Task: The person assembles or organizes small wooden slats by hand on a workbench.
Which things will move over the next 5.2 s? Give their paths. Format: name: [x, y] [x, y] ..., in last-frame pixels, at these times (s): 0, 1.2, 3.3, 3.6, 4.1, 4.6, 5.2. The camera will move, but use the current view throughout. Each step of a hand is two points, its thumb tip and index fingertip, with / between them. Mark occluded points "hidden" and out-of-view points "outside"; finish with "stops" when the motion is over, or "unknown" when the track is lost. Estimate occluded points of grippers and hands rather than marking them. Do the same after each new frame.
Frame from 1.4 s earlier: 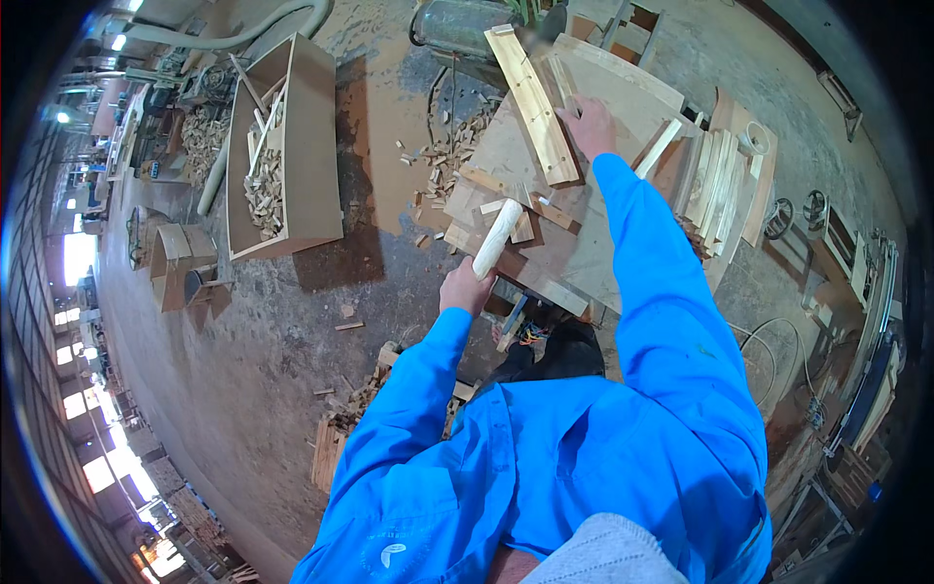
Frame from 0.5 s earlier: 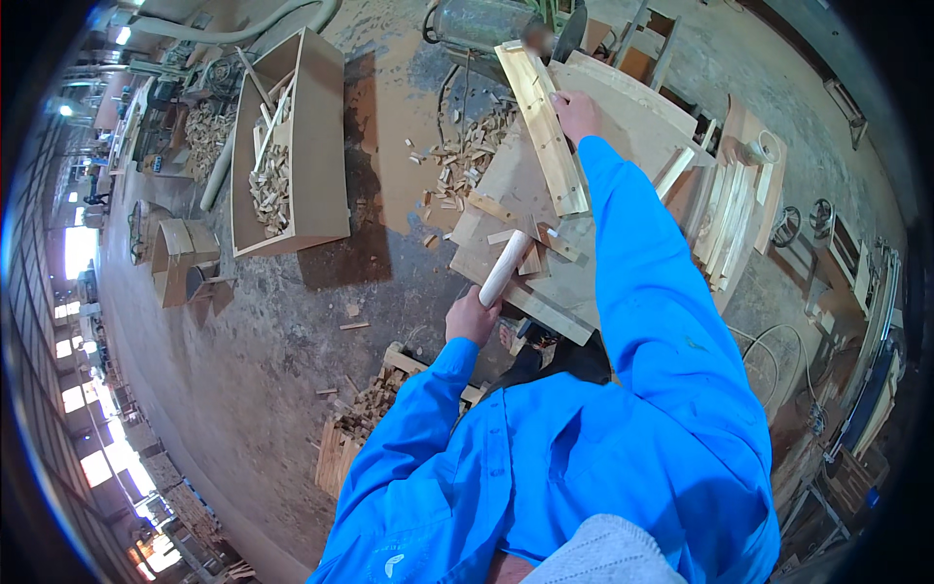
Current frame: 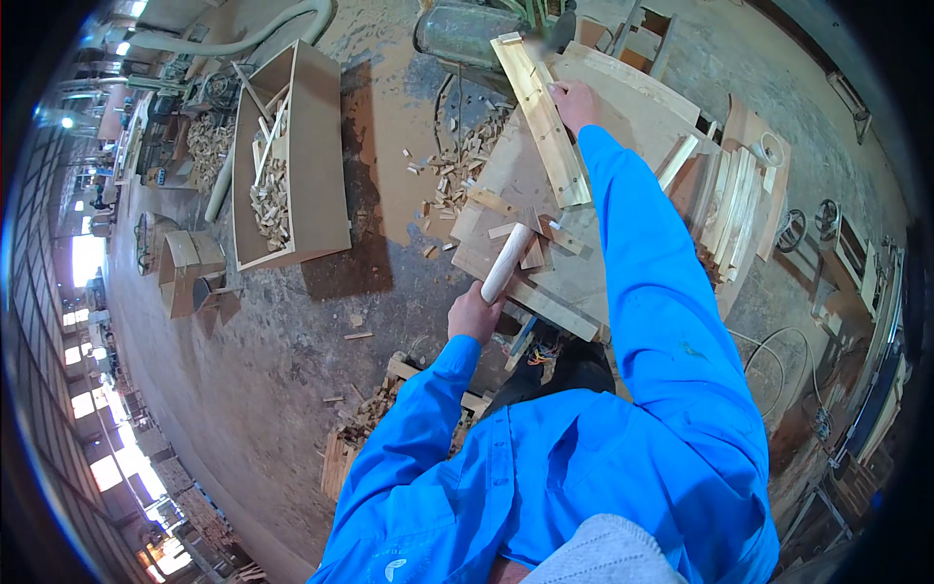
pale round wooden handle: [506, 263] [504, 273] [504, 273] [499, 281] [494, 289] [489, 297] [477, 277]
small wooden slat: [543, 73] [544, 87] [587, 145] [629, 219] hidden hidden hidden
left hand: [503, 295]/[486, 294] [501, 304]/[481, 305] [500, 304]/[482, 304] [494, 316]/[477, 314] [488, 331]/[476, 323] [484, 335]/[472, 323] [481, 317]/[463, 313]
right hand: [548, 84]/[551, 83] [553, 100]/[555, 105] [586, 142]/[586, 148] [638, 206]/[637, 203] [555, 154]/[560, 129] [494, 316]/[495, 284] [599, 270]/[615, 233]

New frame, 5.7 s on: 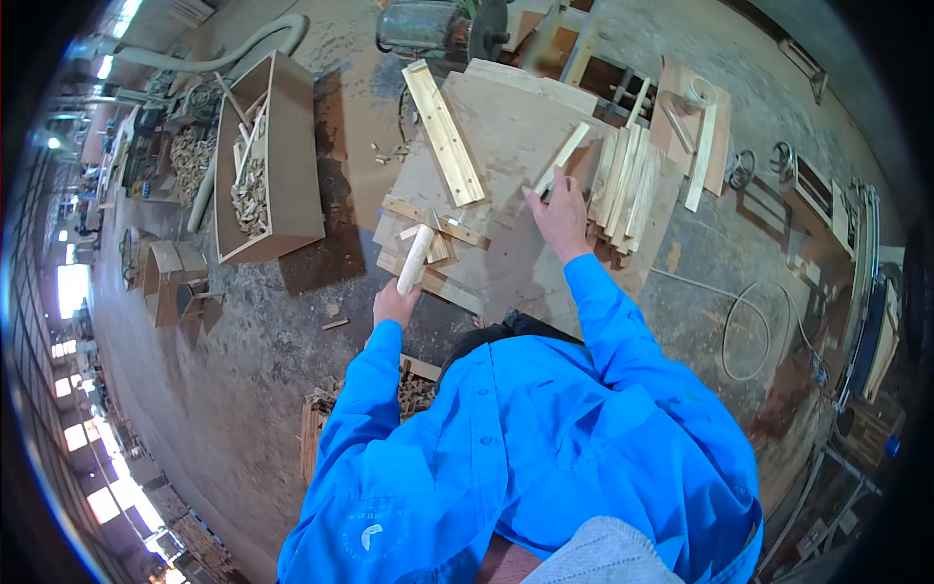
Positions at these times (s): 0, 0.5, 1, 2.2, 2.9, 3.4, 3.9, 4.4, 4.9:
pale round wooden handle: [416, 258] [414, 262] [423, 258] [430, 253] [432, 244] [429, 245] [430, 243] [426, 248] [429, 253]
small pale wooden slat: [562, 158] [546, 145] [468, 115] [454, 98] [457, 91] [453, 92] [455, 93] [464, 97] [453, 94]
left hand: [419, 284]/[403, 289] [418, 285]/[404, 291] [423, 285]/[409, 290] [429, 282]/[416, 283] [431, 272]/[418, 274] [430, 272]/[416, 275] [431, 271]/[417, 271] [427, 275]/[414, 276] [426, 282]/[412, 283]
right hand: [525, 198]/[553, 167] [530, 177]/[553, 152] [477, 145]/[487, 138] [458, 123]/[470, 117] [456, 116]/[468, 110] [453, 117]/[467, 108] [455, 116]/[466, 108] [475, 123]/[481, 115] [465, 121]/[468, 117]

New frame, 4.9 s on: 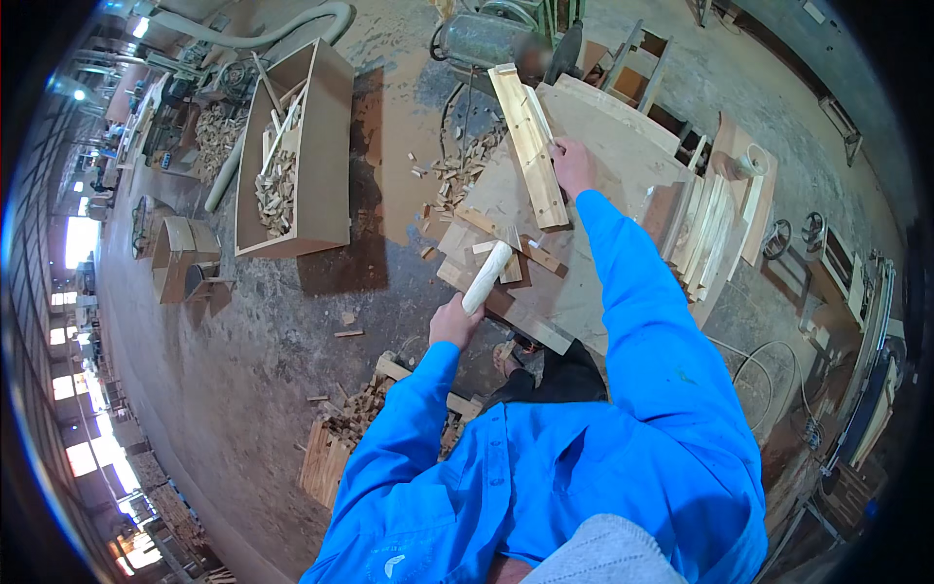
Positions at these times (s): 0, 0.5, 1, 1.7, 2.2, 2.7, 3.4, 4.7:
small pale wooden slat: [539, 115] [524, 105] [530, 100] [534, 106] [544, 113] [523, 97] [531, 89] hidden
right hand: [548, 145]/[550, 142] [537, 131]/[539, 128] [540, 125]/[541, 122] [541, 122]/[540, 119] [548, 129]/[552, 125] [532, 112]/[535, 111] [535, 102]/[536, 101] [651, 164]/[659, 155]

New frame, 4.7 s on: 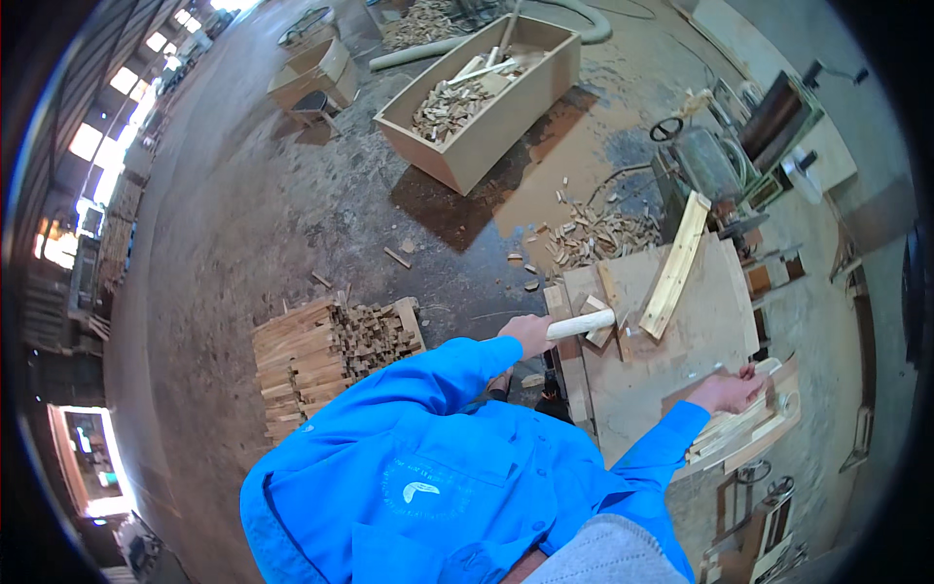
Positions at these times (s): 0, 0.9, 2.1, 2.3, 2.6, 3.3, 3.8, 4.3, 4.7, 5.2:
pale round wooden handle: [581, 324] [543, 326] [545, 332] [546, 332] [546, 331] [544, 334] [557, 331] [583, 319] [608, 313] [597, 311]
small wooden slat: hidden hidden [693, 398] [690, 392] [672, 350] [671, 273] [685, 265] [704, 255] [723, 254] [714, 256]
left hand: [555, 342]/[545, 330] [520, 344]/[512, 332] [524, 349]/[510, 336] [525, 348]/[512, 336] [524, 348]/[512, 335] [523, 350]/[511, 338] [535, 348]/[523, 336] [565, 340]/[553, 328] [588, 331]/[575, 320] [583, 331]/[568, 319]
right hand: [751, 354]/[758, 352] [617, 386]/[633, 379] [673, 431]/[692, 424] [679, 429]/[693, 421] [665, 384]/[676, 379] [658, 298]/[664, 296] [671, 285]/[677, 285] [694, 278]/[696, 279] [710, 271]/[711, 274] [707, 280]/[710, 279]

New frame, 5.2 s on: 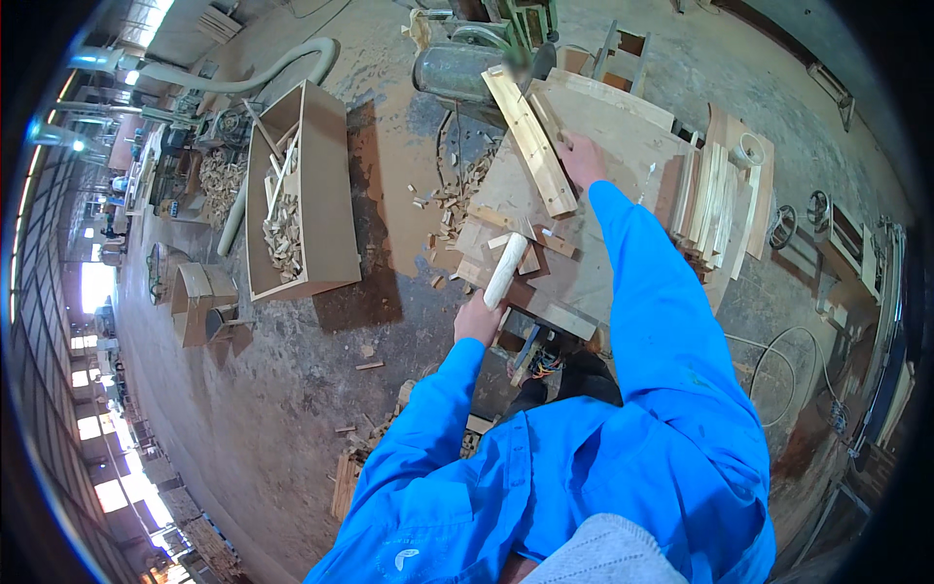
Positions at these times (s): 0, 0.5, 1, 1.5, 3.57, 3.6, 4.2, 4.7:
pale round wooden handle: [505, 270] [496, 295] [499, 299] [499, 292] [500, 302] [502, 301] [508, 287] [507, 273]
small wooden slat: [546, 117] [535, 142] [526, 118] [526, 110] [522, 104] [525, 103] [530, 95] [530, 90]
left hand: [509, 298]/[492, 299] [499, 321]/[482, 322] [498, 329]/[483, 328] [501, 322]/[485, 323] [497, 329]/[483, 332] [498, 329]/[483, 331] [506, 313]/[490, 316] [507, 304]/[490, 305]
right hand: [562, 141]/[566, 136] [554, 166]/[559, 156] [539, 140]/[540, 139] [540, 129]/[541, 129] [529, 116]/[534, 120] [529, 115]/[535, 119] [534, 102]/[538, 107] [531, 99]/[537, 100]

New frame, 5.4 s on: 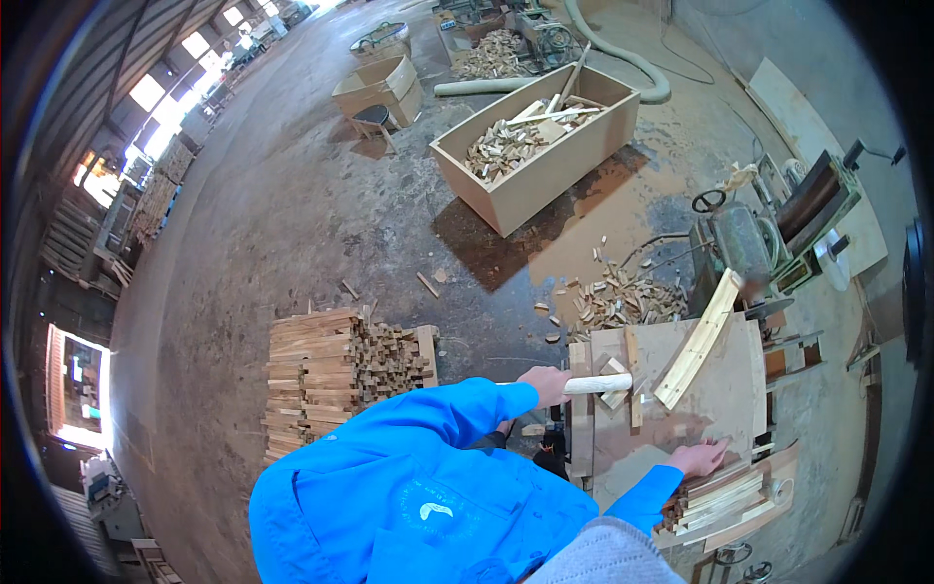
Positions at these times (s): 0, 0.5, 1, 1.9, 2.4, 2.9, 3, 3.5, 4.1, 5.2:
pale round wooden handle: [597, 384] [568, 397] [547, 382] [545, 383] [548, 384] [543, 388] [542, 390] [550, 390] [601, 384] [596, 382]
small wooden slat: hidden hidden hidden [665, 458] [673, 447] [689, 366] [688, 350] [697, 339] [735, 331] [726, 343]
bunch of wooden slats: [718, 499] [718, 499] [718, 499] [679, 488] stops
left hand: [572, 396]/[565, 384] [537, 406]/[535, 394] [524, 396]/[515, 381] [524, 395]/[512, 382] [525, 396]/[513, 383] [521, 401]/[510, 387] [519, 401]/[508, 387] [526, 401]/[519, 388] [581, 398]/[569, 385] [579, 396]/[568, 381]
right hand: [727, 432]/[728, 430] [596, 322]/[620, 306] [629, 494]/[649, 497] [643, 478]/[664, 474] [647, 449]/[666, 449] [672, 376]/[681, 381] [673, 361]/[683, 366] [681, 350]/[686, 357] [722, 342]/[724, 350] [718, 362]/[720, 362]

